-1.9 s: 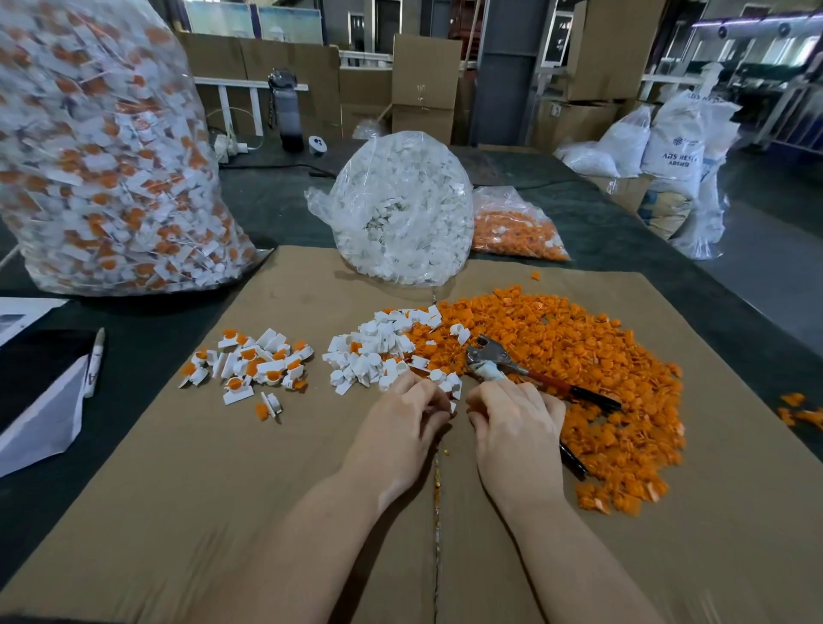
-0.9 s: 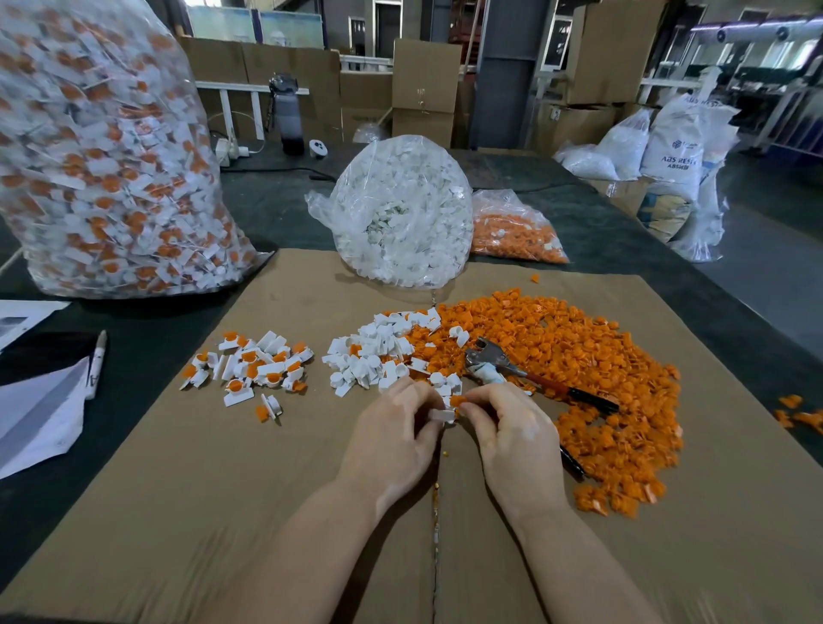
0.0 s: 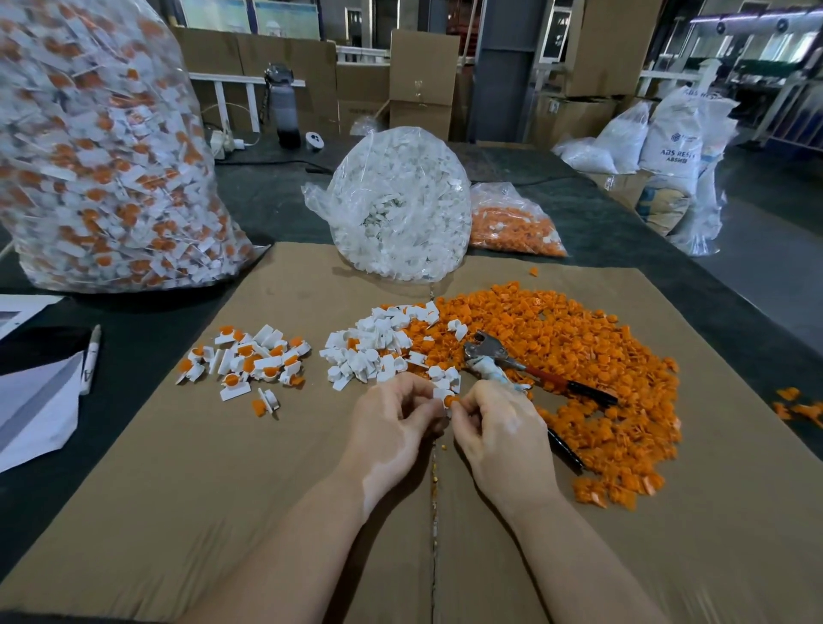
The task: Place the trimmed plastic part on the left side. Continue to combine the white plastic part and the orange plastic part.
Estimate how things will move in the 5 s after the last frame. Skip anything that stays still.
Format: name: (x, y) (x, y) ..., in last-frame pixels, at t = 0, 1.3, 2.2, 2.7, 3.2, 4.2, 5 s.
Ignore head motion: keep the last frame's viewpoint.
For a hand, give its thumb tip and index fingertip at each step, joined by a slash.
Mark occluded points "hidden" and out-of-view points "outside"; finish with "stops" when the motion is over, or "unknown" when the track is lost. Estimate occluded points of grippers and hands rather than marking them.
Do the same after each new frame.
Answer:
pliers with red and black handles: (517, 373) (517, 373) (491, 370) (464, 388) (464, 391) (504, 374) (512, 373)
small white plastic part: (438, 396) (435, 389) (419, 366) (404, 355) (404, 354) (413, 380) (428, 403)
small orange plastic part: (449, 401) (445, 397) (428, 367) (411, 355) (411, 354) hidden (431, 411)
left hand: (439, 399)/(442, 402) (442, 388)/(444, 381) (427, 365)/(424, 362) (409, 355)/(411, 359) (407, 353)/(407, 356) (414, 376)/(420, 354) (442, 417)/(442, 383)
right hand: (456, 410)/(473, 424) (448, 403)/(443, 381) (480, 370)/(505, 377) (452, 398)/(475, 425) (447, 391)/(470, 420) (484, 390)/(525, 360) (453, 415)/(443, 399)

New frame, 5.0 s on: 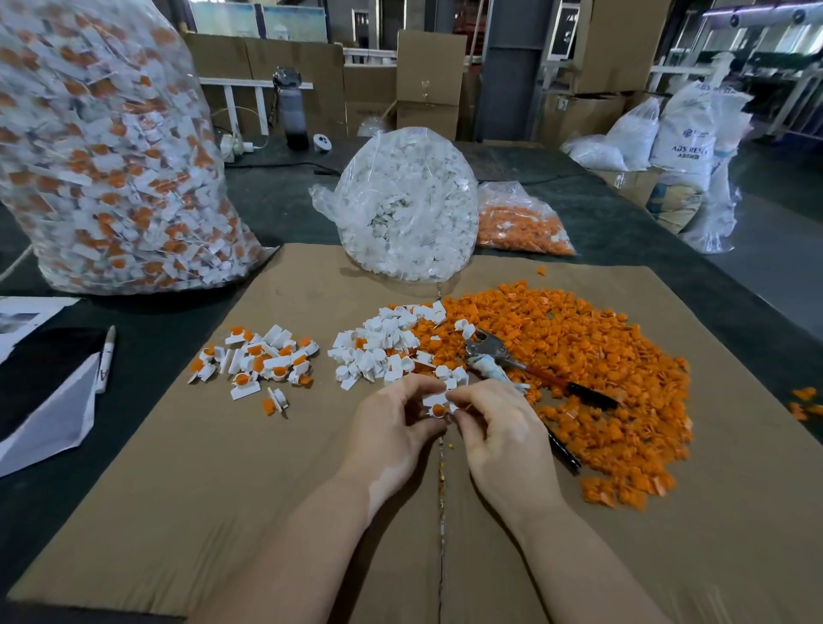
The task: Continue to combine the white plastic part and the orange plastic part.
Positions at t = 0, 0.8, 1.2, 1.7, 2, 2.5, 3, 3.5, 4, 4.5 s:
small white plastic part: hidden hidden hidden (364, 367) (438, 391) (450, 406) (448, 389) (435, 384) (441, 390) (442, 390)
small orange plastic part: hidden hidden hidden hidden hidden (471, 397) (468, 387) (467, 388) (455, 393) (450, 397)
left hand: (449, 416)/(449, 382) (350, 375)/(351, 371) (313, 372)/(322, 358) (369, 365)/(370, 357) (440, 386)/(452, 379) (459, 411)/(455, 395) (449, 390)/(451, 388) (439, 384)/(451, 368) (442, 395)/(446, 381) (438, 395)/(443, 383)
right hand: (460, 414)/(450, 398) (496, 413)/(488, 402) (508, 422)/(495, 405) (489, 420)/(494, 412) (483, 412)/(482, 395) (471, 400)/(471, 392) (471, 395)/(469, 388) (477, 389)/(473, 384) (459, 400)/(469, 409) (449, 409)/(459, 411)

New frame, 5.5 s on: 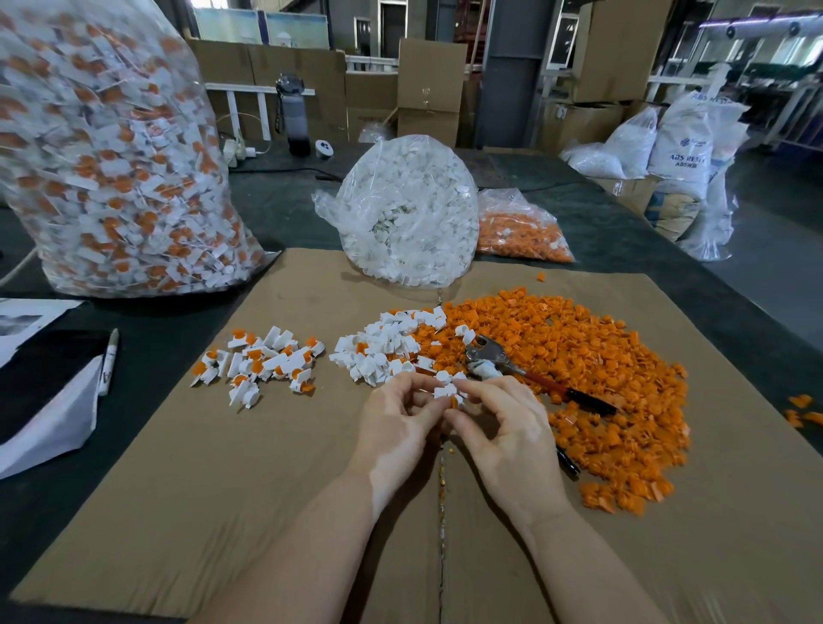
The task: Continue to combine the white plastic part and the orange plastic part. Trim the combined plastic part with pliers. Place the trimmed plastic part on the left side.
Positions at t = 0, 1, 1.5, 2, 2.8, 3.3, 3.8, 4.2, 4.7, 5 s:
pliers with red and black handles: (518, 378) (481, 386) (471, 388) (494, 386) (520, 381) stops
small white plastic part: (445, 392) (422, 361) (413, 353) (412, 369) (437, 402) (437, 408) (413, 398) (289, 386) (281, 383) (281, 383)
small orange plastic part: (451, 401) (429, 361) hidden hidden (439, 410) (439, 414) (381, 405) (335, 398) (279, 390) (279, 390)
left hand: (449, 396)/(446, 386) (428, 362)/(422, 356) (417, 353)/(410, 350) (419, 367)/(411, 359) (446, 419)/(450, 379) (447, 417)/(448, 385) (420, 392)/(427, 376) (375, 381)/(314, 358) (373, 384)/(368, 354) (406, 382)/(403, 341)
right hand: (449, 409)/(454, 380) (475, 386)/(496, 424) (452, 373)/(476, 417) (474, 376)/(498, 386) (450, 413)/(447, 412) (449, 422)/(446, 412) (466, 397)/(468, 402) (519, 408)/(508, 394) (515, 428)/(502, 408) (501, 427)/(500, 395)

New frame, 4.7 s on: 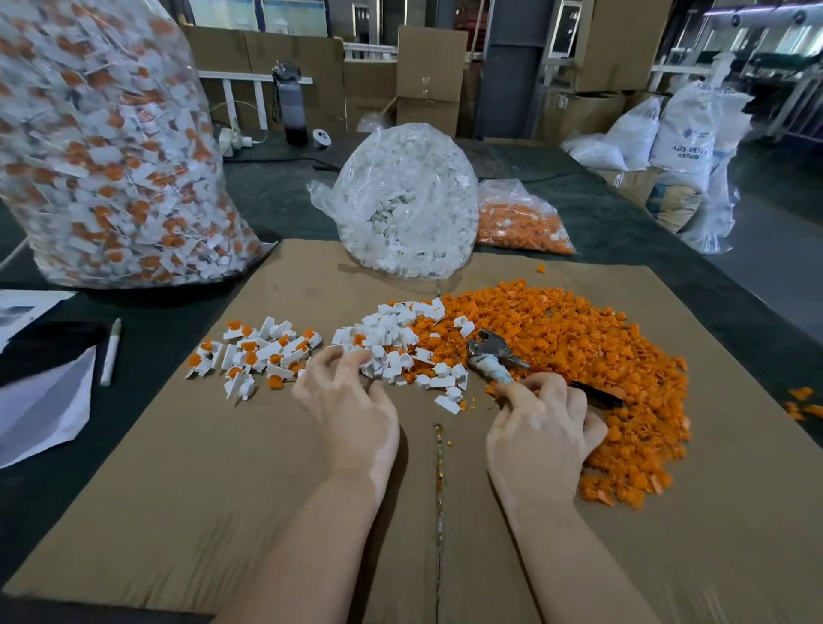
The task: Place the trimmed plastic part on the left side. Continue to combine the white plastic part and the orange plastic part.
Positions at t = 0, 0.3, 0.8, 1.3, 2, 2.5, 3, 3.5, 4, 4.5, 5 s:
pliers with red and black handles: (519, 373) (519, 373) (519, 373) (519, 373) (519, 373) (519, 373) (519, 373) (519, 373) (519, 373) (524, 374) (482, 383)
small white plastic part: hidden hidden (421, 384) (434, 399) (445, 391) (447, 400) (439, 386) (442, 392) (442, 388) (439, 384) (421, 353)
small orange plastic part: hidden hidden hidden (480, 394) (457, 396) (456, 404) (448, 393) (451, 400) (450, 397) (447, 392) (428, 353)
left hand: (370, 377)/(366, 346) (405, 374)/(401, 333) (430, 393)/(433, 366) (444, 406)/(449, 382) (452, 396)/(455, 374) (451, 406)/(452, 390) (437, 394)/(447, 371) (443, 396)/(451, 375) (450, 394)/(448, 377) (445, 389)/(442, 374) (421, 357)/(419, 346)
right hand: (514, 421)/(501, 401) (500, 420)/(499, 387) (508, 402)/(498, 372) (486, 391)/(481, 382) (464, 401)/(469, 408) (466, 418)/(476, 430) (448, 409)/(459, 405) (452, 407)/(451, 384) (486, 385)/(502, 357) (512, 379)/(551, 363) (473, 389)/(488, 426)

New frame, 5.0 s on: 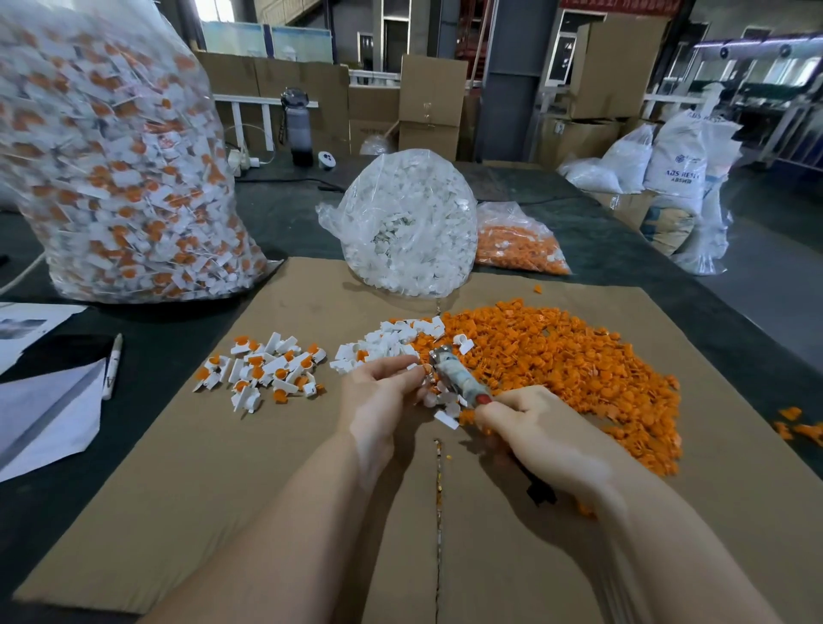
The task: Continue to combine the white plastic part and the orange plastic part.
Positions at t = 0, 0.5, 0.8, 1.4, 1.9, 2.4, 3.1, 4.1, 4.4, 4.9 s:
pliers with red and black handles: (480, 398) (477, 396) (479, 398) (526, 392) stops
small white plastic part: (422, 369) (419, 360) (418, 360) (426, 392) (441, 410) (443, 418) (292, 395) stops
small orange plastic part: (428, 369) hidden hidden hidden (445, 419) hidden hidden (299, 389) stops
left hand: (421, 373)/(420, 362) (420, 364)/(417, 355) (420, 363)/(417, 351) (428, 392)/(431, 375) (454, 429)/(453, 395) (459, 430)/(456, 400) (381, 386)/(321, 362) (419, 398)/(414, 383) (412, 384)/(415, 374) (430, 399)/(425, 392)
right hand: (471, 404)/(485, 440) (465, 401)/(481, 425) (457, 400)/(479, 423) (509, 402)/(546, 377) (457, 421)/(453, 415) (455, 424)/(457, 426) (510, 428)/(497, 411) (477, 426)/(480, 420) (493, 425)/(491, 417) (469, 438)/(484, 425)

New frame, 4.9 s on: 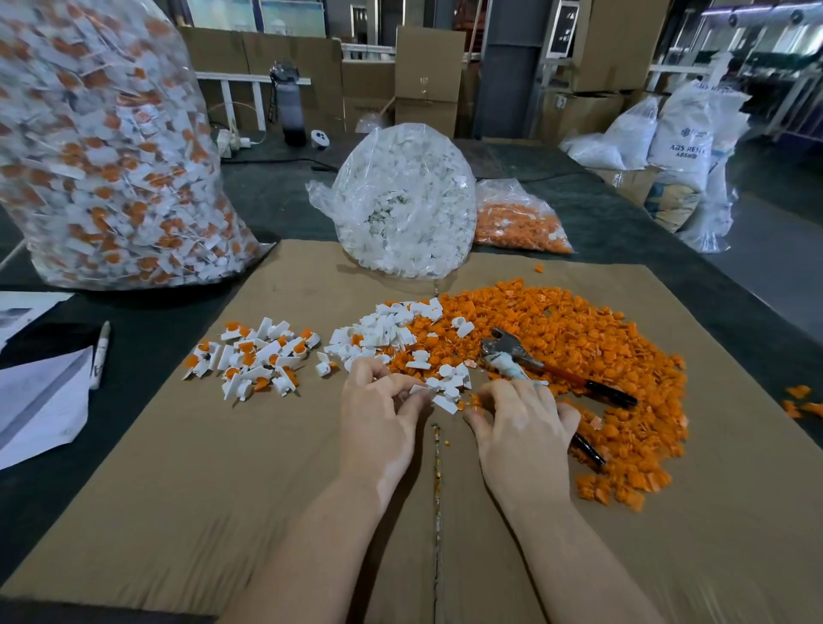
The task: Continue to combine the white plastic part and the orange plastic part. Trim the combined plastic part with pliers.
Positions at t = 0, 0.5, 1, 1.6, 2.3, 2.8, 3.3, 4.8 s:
pliers with red and black handles: (532, 376) (532, 376) (532, 376) (532, 376) (532, 376) (528, 379) (497, 377) (520, 380)
small white plastic part: (420, 390) (447, 384) (456, 395) (448, 388) (449, 389) (442, 380) (429, 359) (431, 374)
small orange plastic part: (475, 403) (466, 391) (465, 403) (456, 397) (458, 398) (453, 387) (440, 360) hidden
left hand: (428, 383)/(423, 376) (450, 386)/(452, 378) (454, 398)/(460, 392) (442, 395)/(453, 378) (455, 391)/(452, 380) (446, 382)/(446, 375) (436, 360)/(431, 353) (427, 368)/(436, 353)
right hand: (469, 422)/(484, 409) (475, 392)/(470, 383) (463, 404)/(475, 422) (454, 408)/(455, 375) (454, 406)/(459, 377) (519, 386)/(554, 374) (486, 374)/(498, 405) (500, 377)/(534, 363)

